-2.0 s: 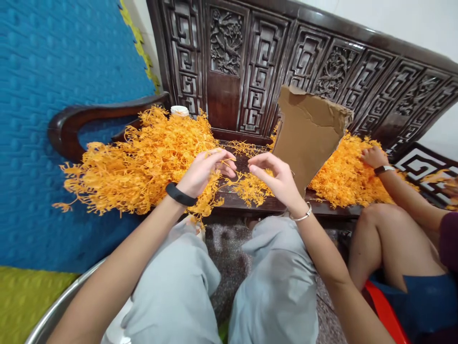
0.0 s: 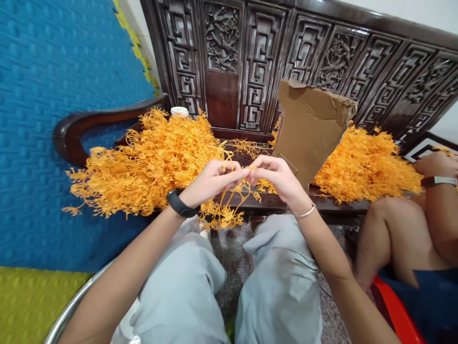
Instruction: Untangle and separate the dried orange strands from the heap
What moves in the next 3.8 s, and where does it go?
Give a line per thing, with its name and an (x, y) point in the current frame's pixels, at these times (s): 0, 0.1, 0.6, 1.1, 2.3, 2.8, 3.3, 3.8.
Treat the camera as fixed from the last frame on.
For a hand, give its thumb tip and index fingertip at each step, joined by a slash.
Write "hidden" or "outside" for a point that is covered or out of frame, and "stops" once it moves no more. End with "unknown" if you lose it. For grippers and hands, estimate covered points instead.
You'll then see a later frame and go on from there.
branched orange strand sprig: (226, 206) (228, 209) (231, 228) (226, 232) (227, 198) (224, 205) (225, 215) (216, 221)
left hand: (252, 172)/(238, 186) (249, 169)/(231, 184) (247, 160)/(223, 177) (244, 175)/(218, 184) (202, 134)/(202, 156) (214, 136)/(209, 158) (205, 131)/(196, 166) (215, 137)/(198, 174)
right hand: (248, 173)/(251, 175) (248, 173)/(251, 176) (247, 163)/(252, 169) (245, 165)/(249, 171) (262, 162)/(262, 165) unknown

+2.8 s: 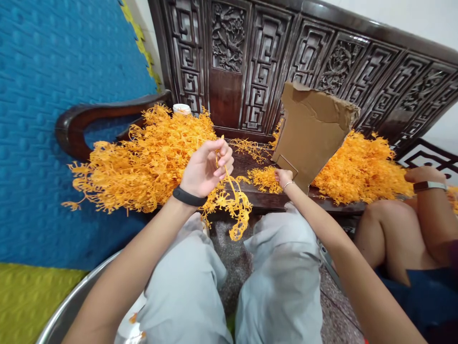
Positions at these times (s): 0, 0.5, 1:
branched orange strand sprig: (233, 203) (234, 212) (225, 217)
left hand: (225, 135)/(220, 156) (215, 129)/(206, 163) (226, 135)/(208, 171)

